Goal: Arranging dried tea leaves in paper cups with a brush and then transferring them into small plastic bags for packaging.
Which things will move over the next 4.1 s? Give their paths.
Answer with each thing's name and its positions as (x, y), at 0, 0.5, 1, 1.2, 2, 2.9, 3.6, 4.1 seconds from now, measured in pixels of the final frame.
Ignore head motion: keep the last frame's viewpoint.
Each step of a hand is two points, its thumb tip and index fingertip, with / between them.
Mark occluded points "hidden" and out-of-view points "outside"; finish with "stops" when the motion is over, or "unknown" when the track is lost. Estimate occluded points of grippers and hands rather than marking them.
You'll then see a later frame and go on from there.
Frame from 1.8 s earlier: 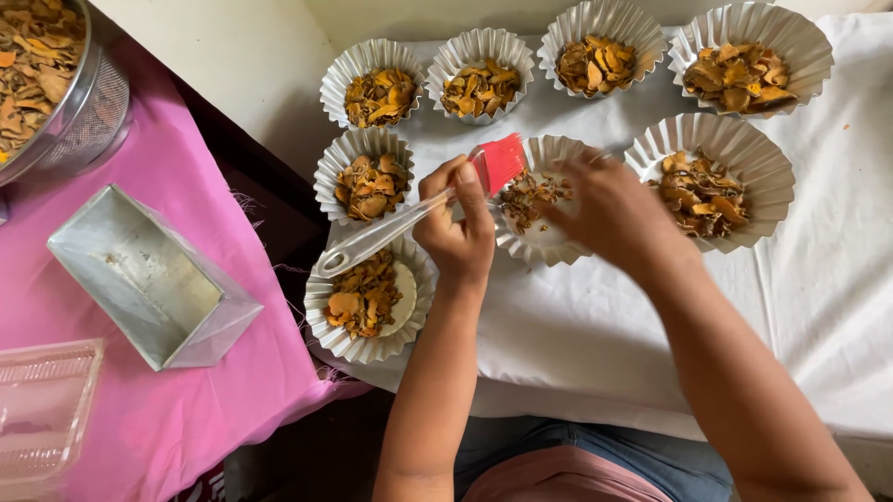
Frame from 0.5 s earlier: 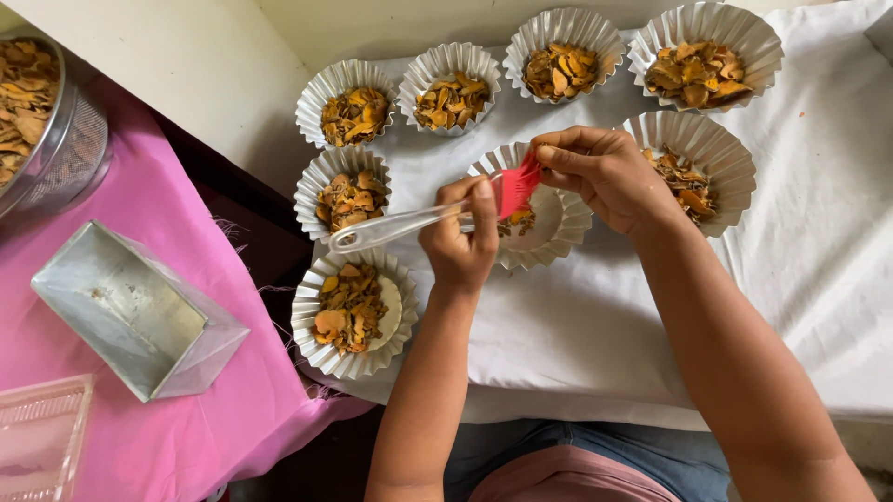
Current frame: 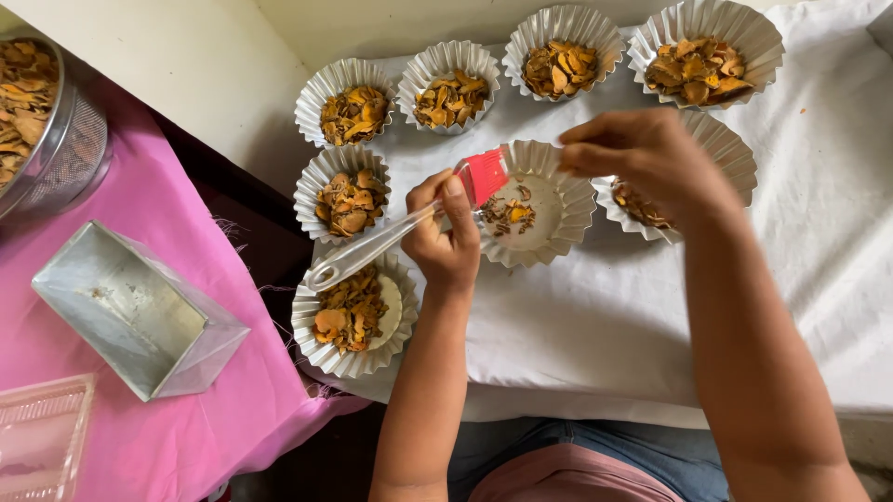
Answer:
red silicone brush with clear handle: (414, 220) (453, 185) (433, 200) (430, 199) (423, 204) (417, 230) (427, 215) (470, 194)
left hand: (454, 186)/(451, 177) (471, 178)/(470, 176) (472, 173)/(473, 168) (467, 171)/(469, 169) (461, 172)/(462, 168) (452, 196)/(453, 185) (477, 189)/(482, 189) (516, 199)/(519, 204)
right hand: (564, 156)/(563, 140) (668, 160)/(652, 152) (532, 194)/(524, 170) (493, 230)/(506, 186) (527, 241)/(532, 215) (535, 163)/(534, 161) (564, 140)/(563, 133) (687, 160)/(702, 176)

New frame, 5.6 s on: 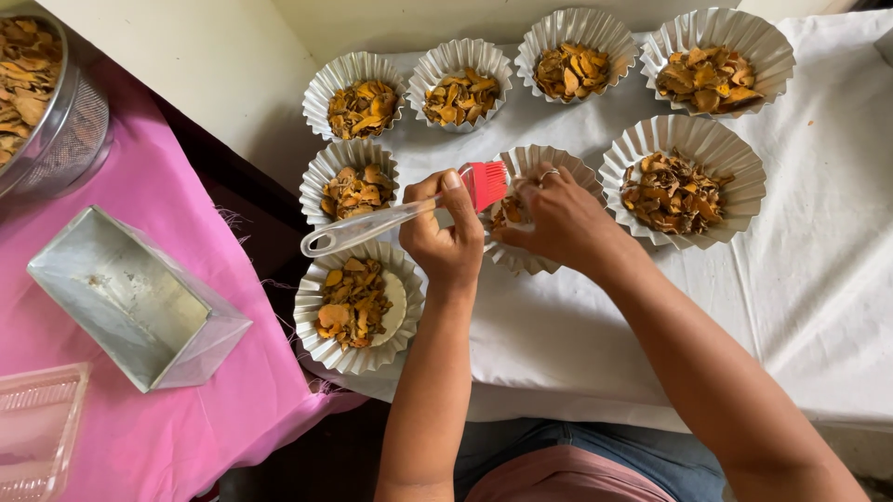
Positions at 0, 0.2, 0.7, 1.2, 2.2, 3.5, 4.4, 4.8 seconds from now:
red silicone brush with clear handle: (410, 211) (409, 210) (408, 212) (409, 212) (408, 212) (488, 184) (436, 198) (417, 204)
left hand: (447, 174)/(453, 177) (447, 173)/(452, 176) (446, 174)/(451, 176) (447, 174)/(452, 177) (445, 174)/(450, 176) (522, 184)/(520, 188) (477, 172)/(479, 170) (457, 169)/(458, 167)
right hand: (494, 237)/(518, 191) (487, 222)/(508, 199) (539, 231)/(532, 213) (522, 211)/(514, 194) (513, 218)/(517, 226) (710, 174)/(700, 171) (694, 128)/(679, 133) (523, 194)/(524, 193)

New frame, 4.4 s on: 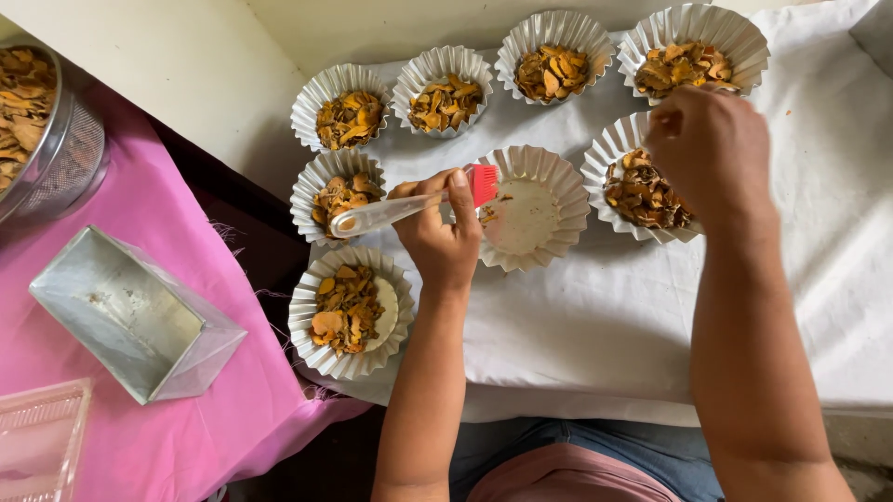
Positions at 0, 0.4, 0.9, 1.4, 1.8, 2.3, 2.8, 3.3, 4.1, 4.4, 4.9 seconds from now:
red silicone brush with clear handle: (417, 204) (399, 210) (397, 209) (397, 208) (398, 209) (416, 220) (411, 217) (419, 227) (416, 249) stops
fluted metal cup with a few crumbs: (526, 208) (526, 208) (526, 208) (526, 208) (526, 208) (526, 208) (526, 208) (526, 208) (545, 220) (864, 228) outside
left hand: (456, 177)/(459, 174) (436, 174)/(437, 173) (432, 172)/(433, 170) (435, 173)/(435, 169) (432, 172)/(433, 169) (454, 188)/(453, 184) (448, 185)/(449, 178) (447, 185)/(444, 170) (428, 220)/(427, 191) (429, 218)/(416, 190) (434, 212)/(427, 188)
right hand: (670, 123)/(657, 129) (510, 196)/(511, 195) (493, 203)/(502, 202) (484, 217)/(487, 215) (484, 221)/(497, 217) (514, 169)/(515, 177) (683, 159)/(683, 170) (582, 171)/(604, 172) (564, 280)/(566, 289) (888, 341)/(878, 311) outside

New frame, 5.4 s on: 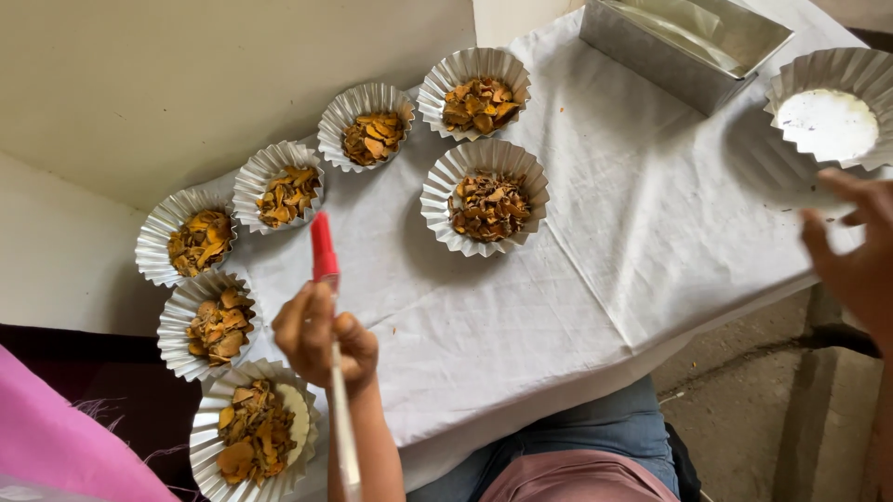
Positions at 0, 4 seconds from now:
large fluted metal cup of dried leaves: (484, 197) (393, 237)
left hand: (340, 318)/(321, 292) (388, 295)/(372, 289)

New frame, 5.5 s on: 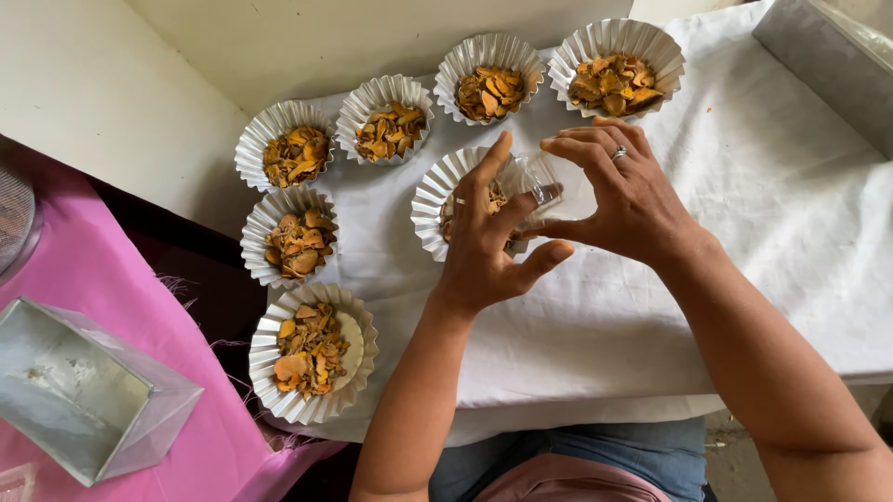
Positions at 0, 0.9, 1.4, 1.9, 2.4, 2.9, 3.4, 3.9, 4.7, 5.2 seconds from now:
large fluted metal cup of dried leaves: (472, 206) (513, 220) (511, 230) stops
small clear plastic bag: (541, 184) (561, 176) (566, 171) (569, 181) (544, 202) (513, 205) (503, 198) (545, 158) (524, 178) (556, 182)
left hand: (571, 243)/(548, 185) (453, 227)/(460, 199) (520, 261)/(525, 214) (510, 236)/(511, 221) (520, 222)/(516, 205) (482, 214)/(482, 191) (468, 199)/(467, 168) (513, 250)/(501, 210) (483, 264)/(488, 232) (472, 235)/(477, 226)
right hand: (526, 221)/(549, 141) (556, 218)/(561, 138) (560, 215)/(565, 133) (558, 223)/(559, 147) (549, 234)/(535, 164) (517, 242)/(509, 169) (492, 240)/(498, 155) (517, 205)/(560, 108) (515, 218)/(529, 129) (542, 229)/(543, 137)

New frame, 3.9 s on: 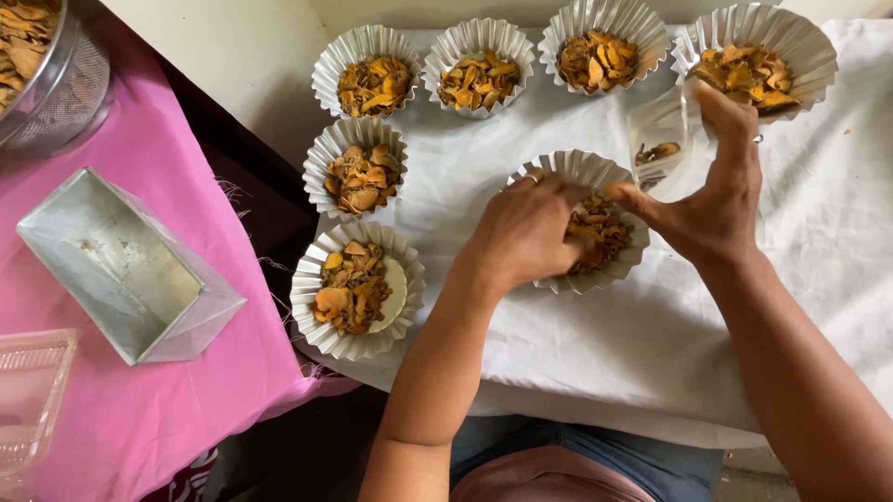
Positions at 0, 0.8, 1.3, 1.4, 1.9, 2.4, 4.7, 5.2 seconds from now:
small clear plastic bag: (661, 146) (621, 165) (653, 177) (648, 181) (620, 197) (610, 192) (626, 215) (608, 192)
left hand: (584, 239)/(580, 194) (544, 247)/(556, 214) (539, 214)/(547, 206) (549, 211)/(549, 201) (569, 206)/(564, 191) (563, 184)/(575, 161) (607, 210)/(613, 204) (595, 195)/(598, 185)
right hand: (613, 191)/(698, 94) (596, 206)/(645, 112) (622, 224)/(653, 124) (619, 226)/(649, 127) (600, 237)/(614, 141) (585, 235)/(620, 137) unknown

